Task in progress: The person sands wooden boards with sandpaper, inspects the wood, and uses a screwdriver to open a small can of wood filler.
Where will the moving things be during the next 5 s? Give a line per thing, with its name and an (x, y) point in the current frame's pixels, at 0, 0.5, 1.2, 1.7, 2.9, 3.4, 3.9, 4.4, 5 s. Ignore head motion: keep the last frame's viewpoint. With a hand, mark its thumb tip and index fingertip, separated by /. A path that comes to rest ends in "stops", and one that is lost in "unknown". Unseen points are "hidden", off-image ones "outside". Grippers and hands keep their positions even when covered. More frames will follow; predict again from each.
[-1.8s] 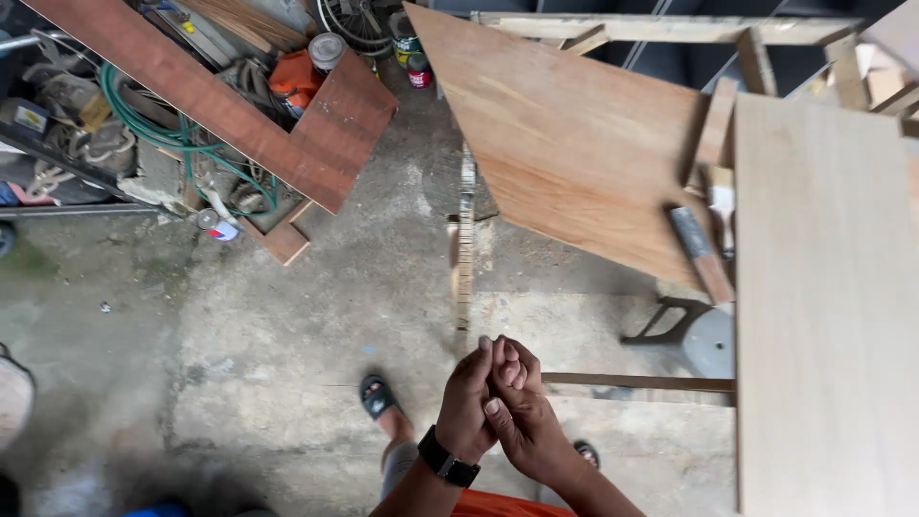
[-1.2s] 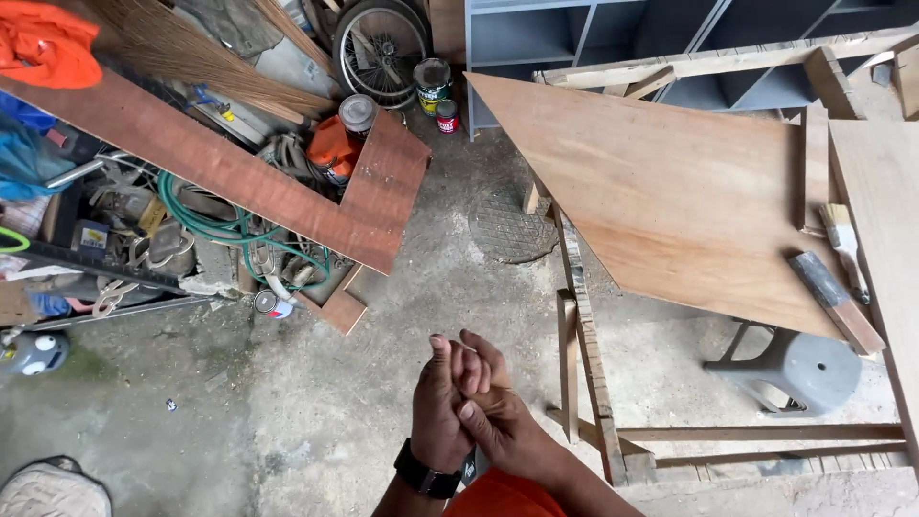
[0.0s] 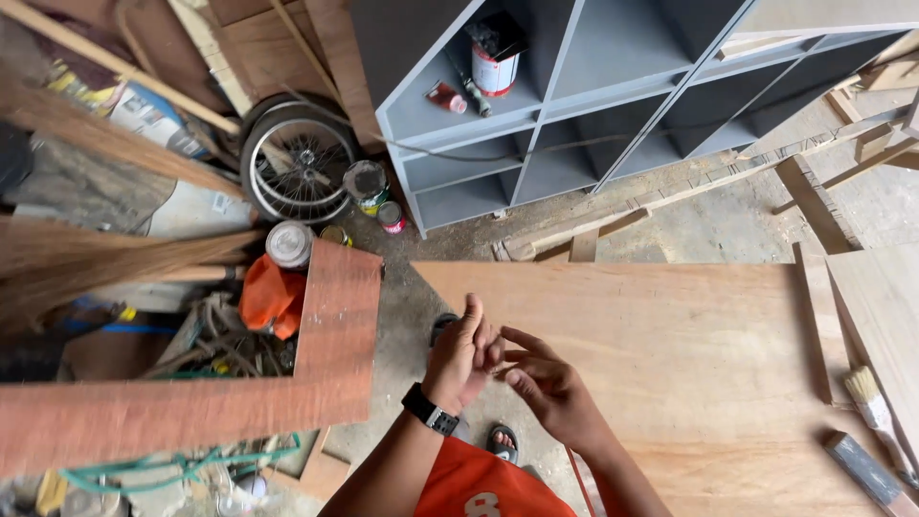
dark square metal scraper: (498, 34) (503, 28) (487, 76) (571, 281) (684, 426) (718, 492) (704, 438) (692, 413) (690, 428)
dark square metal scraper: hidden hidden hidden hidden hidden (720, 476) (675, 455) (637, 437) outside
left hand: (471, 295)/(475, 349) (498, 71)/(492, 94) (467, 133)/(469, 156) (560, 278)/(560, 279) (632, 397)/(625, 403) (619, 412)/(589, 427) (654, 398)/(654, 404) (640, 386)/(638, 389) (667, 397)/(681, 400)
right hand: (511, 375)/(498, 379) (469, 206)/(461, 209) (504, 210)/(506, 201) (569, 305)/(561, 299) (688, 429)/(666, 422) (744, 493)/(730, 478) (671, 461)/(654, 457) (685, 485)/(690, 483) outside

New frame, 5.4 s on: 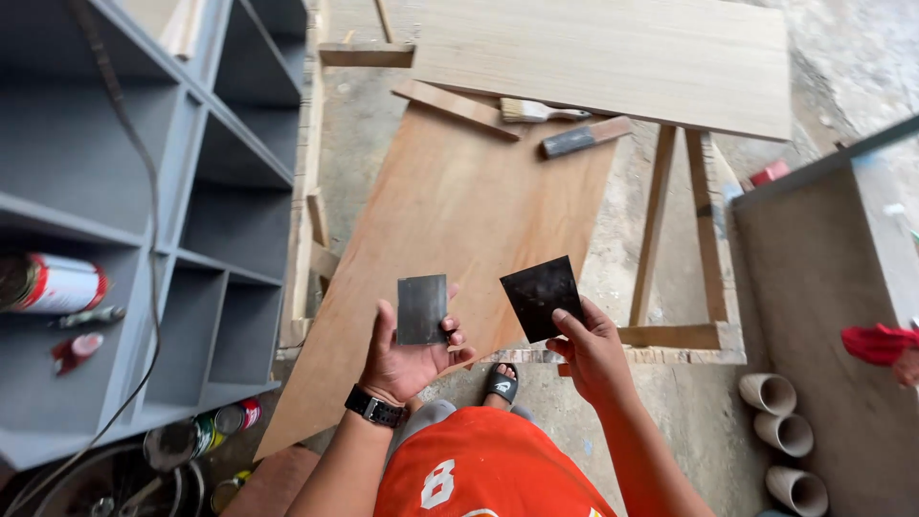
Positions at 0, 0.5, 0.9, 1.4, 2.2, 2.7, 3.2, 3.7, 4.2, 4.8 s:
dark square metal scraper: (422, 309) (343, 358) (218, 428) (174, 507) (228, 430) (299, 414) (223, 466) outside (261, 472) (397, 400)
dark square metal scraper: (543, 297) (411, 312) (250, 423) (213, 496) hidden hidden hidden hidden hidden hidden
red and white wood filler can: (52, 284) (52, 284) (52, 284) (172, 308) (358, 344) (429, 330) (445, 325) (459, 320) (459, 320) (420, 323)
round metal can lid: (11, 280) (11, 280) (11, 280) (121, 300) (314, 334) (403, 328) (405, 326) stops
flathead screwdriver: (79, 319) (79, 319) (79, 319) (79, 319) (79, 319) (79, 319) (79, 319) (113, 334) (159, 355) (501, 338)
left hand: (379, 301)/(454, 287) (329, 361)/(351, 342) (201, 438)/(226, 415) outside/(181, 499) (212, 447)/(208, 436) (266, 376)/(285, 395) (194, 413)/(201, 441) (173, 500)/(190, 510) (244, 409)/(259, 414) (423, 360)/(373, 297)
right hand: (552, 316)/(554, 304) (425, 309)/(419, 304) (261, 404)/(266, 409) (21, 283)/(15, 247) (327, 375)/(274, 315) (399, 371)/(376, 300) (101, 337)/(90, 332) (90, 304)/(93, 302) (207, 365)/(197, 374) (524, 358)/(512, 331)

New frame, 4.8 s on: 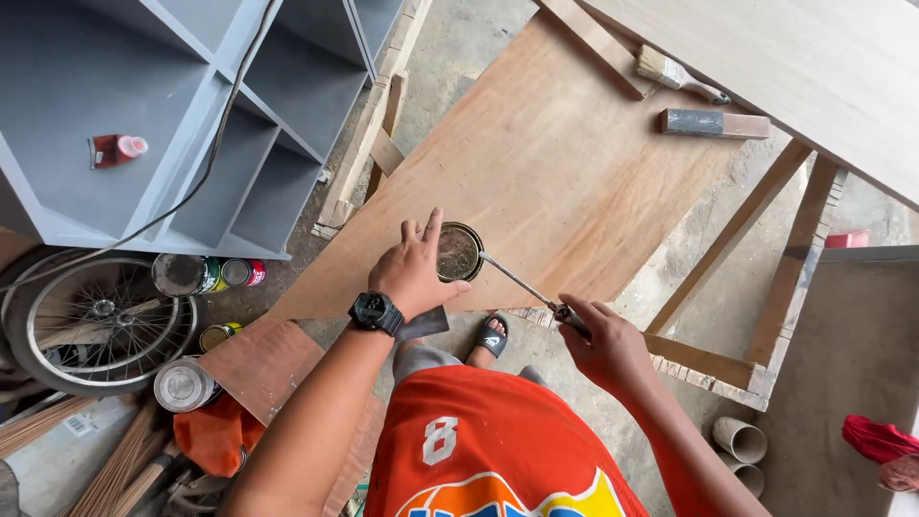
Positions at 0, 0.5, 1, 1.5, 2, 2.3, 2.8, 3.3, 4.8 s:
dark square metal scraper: (425, 323) (435, 323) (436, 324) (420, 323) (434, 325) (423, 324) (427, 324) (422, 319) (402, 315)
flathead screwdriver: (546, 302) (553, 299) (541, 267) (566, 284) (552, 266) (548, 270) (546, 259) (556, 262) (558, 264)
left hand: (464, 294)/(435, 211) (468, 290)/(446, 222) (469, 289)/(450, 222) (454, 294)/(464, 230) (465, 291)/(439, 233) (461, 289)/(436, 229) (460, 288)/(434, 229) (457, 288)/(450, 224) (435, 288)/(465, 234)
right hand: (563, 329)/(560, 299) (574, 326)/(563, 297) (577, 282)/(562, 268) (586, 304)/(571, 277) (579, 287)/(562, 262) (576, 289)/(558, 266) (574, 280)/(555, 255) (581, 274)/(566, 257) (585, 284)/(571, 260)

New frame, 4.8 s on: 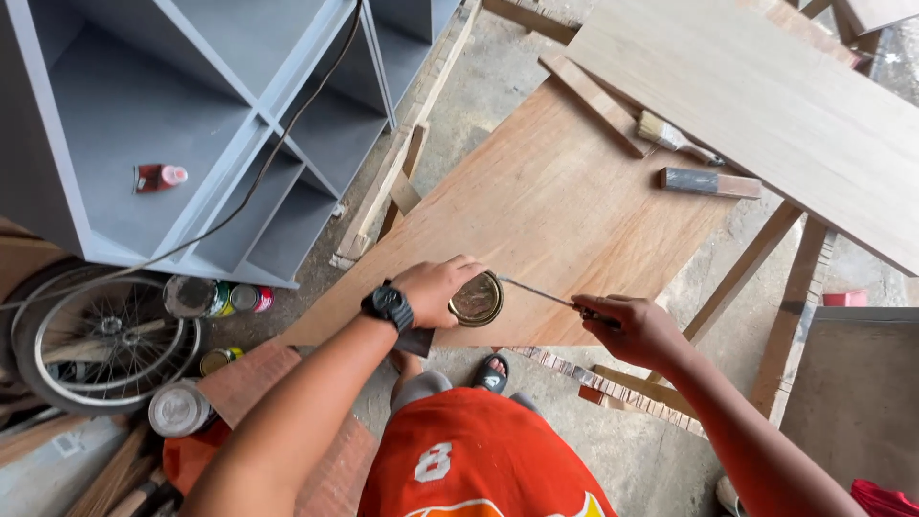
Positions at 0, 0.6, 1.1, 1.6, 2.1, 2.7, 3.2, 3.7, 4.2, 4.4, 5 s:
dark square metal scraper: (414, 342) (453, 367) (459, 365) (456, 364) (456, 365) (455, 377) (450, 371) (453, 372) (449, 364) stops
round metal can lid: (475, 297) (478, 293) (479, 292) (480, 295) (480, 293) (479, 303) (479, 302) (481, 306) (484, 304) (477, 305) (455, 295)
flathead screwdriver: (564, 302) (564, 297) (565, 289) (559, 301) (575, 270) (566, 292) (559, 289) (558, 308) (556, 310) (532, 323) (559, 349)
left hand: (447, 318)/(478, 268) (490, 328)/(452, 273) (492, 326)/(453, 273) (490, 330)/(471, 276) (489, 330)/(459, 273) (486, 335)/(450, 295) (484, 336)/(450, 295) (484, 338)/(465, 281) (485, 338)/(470, 285) (481, 335)/(461, 287) (482, 287)/(422, 292)
right hand: (590, 322)/(576, 298) (592, 314)/(573, 294) (593, 301)/(573, 282) (585, 321)/(566, 300) (601, 289)/(580, 265) (598, 307)/(574, 286) (598, 303)/(572, 292) (585, 331)/(564, 307) (582, 330)/(562, 306) (547, 348)/(536, 324) (574, 378)/(566, 348)

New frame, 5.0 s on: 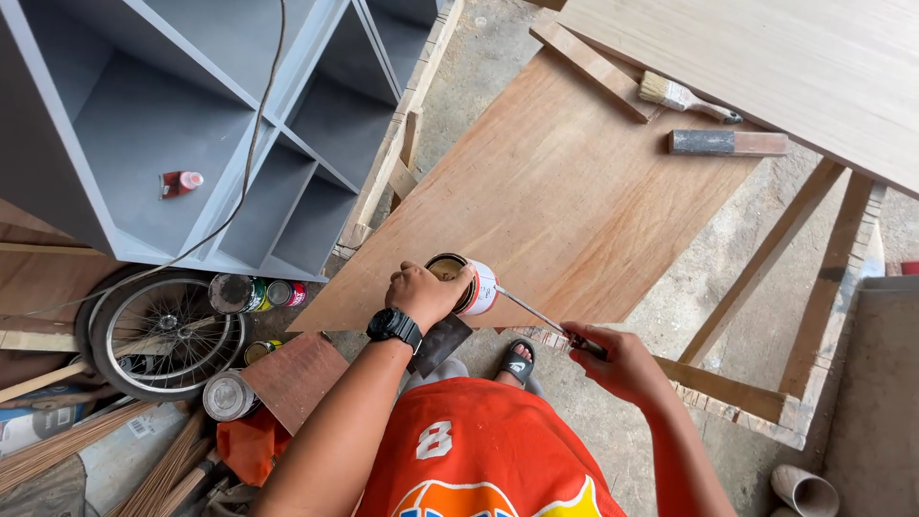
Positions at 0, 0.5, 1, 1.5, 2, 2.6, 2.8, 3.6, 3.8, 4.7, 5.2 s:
dark square metal scraper: (441, 343) (437, 341) (388, 268) (400, 266) (433, 337) (439, 334) (446, 329) (464, 294) (475, 290) (401, 332) (402, 240)
red and white wood filler can: (468, 286) (479, 295) (481, 296) (484, 296) (490, 296) (481, 292) (484, 290) (498, 281) (503, 279) (478, 286) (481, 290)
round metal can lid: (448, 277) (479, 294) (481, 296) (484, 296) (487, 294) (477, 281) (479, 272) (498, 277) (502, 274) (478, 285) (481, 290)
flathead screwdriver: (557, 327) (570, 338) (570, 340) (556, 359) (540, 355) (555, 335) (564, 345) (556, 324) (551, 313) (570, 326) (576, 312)
left hand: (472, 267)/(417, 276) (482, 290)/(450, 264) (445, 322)/(494, 267) (466, 333)/(495, 266) (483, 333)/(480, 268) (496, 306)/(456, 263) (503, 292)/(452, 258) (519, 268)/(477, 253) (530, 260)/(486, 248) (441, 292)/(477, 248) (441, 282)/(505, 267)
right hand: (573, 357)/(565, 326) (598, 366)/(580, 336) (595, 365)/(578, 335) (565, 385)/(559, 355) (543, 381)/(542, 350) (558, 369)/(558, 337) (585, 378)/(574, 343) (586, 357)/(567, 329) (587, 347)/(567, 316) (588, 353)/(578, 321) (601, 335)/(584, 306)

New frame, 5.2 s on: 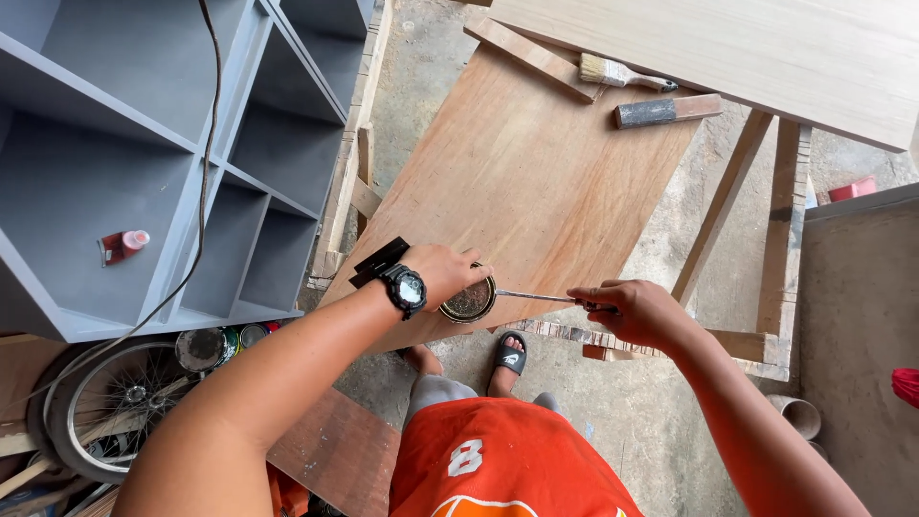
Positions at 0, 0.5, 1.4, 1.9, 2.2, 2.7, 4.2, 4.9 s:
dark square metal scraper: (379, 261) (378, 264) (382, 304) (423, 352) (426, 354) (427, 356) (358, 336) (357, 339)
round metal can lid: (468, 296) (464, 301) (478, 303) (479, 297) (480, 298) (482, 299) (385, 274) (383, 281)
flathead screwdriver: (564, 299) (552, 320) (569, 318) (577, 321) (573, 317) (572, 316) (533, 237) (541, 248)
left hand: (427, 296)/(487, 268) (427, 318)/(465, 272) (463, 337)/(462, 277) (470, 334)/(457, 279) (469, 333)/(459, 281) (471, 333)/(460, 282) (359, 268)/(406, 281) (340, 263)/(366, 303)
right hand: (592, 316)/(570, 292) (570, 347)/(557, 315) (594, 349)/(580, 314) (605, 349)/(589, 317) (604, 342)/(583, 315) (608, 338)/(584, 309) (542, 265)/(549, 247) (553, 271)/(555, 253)

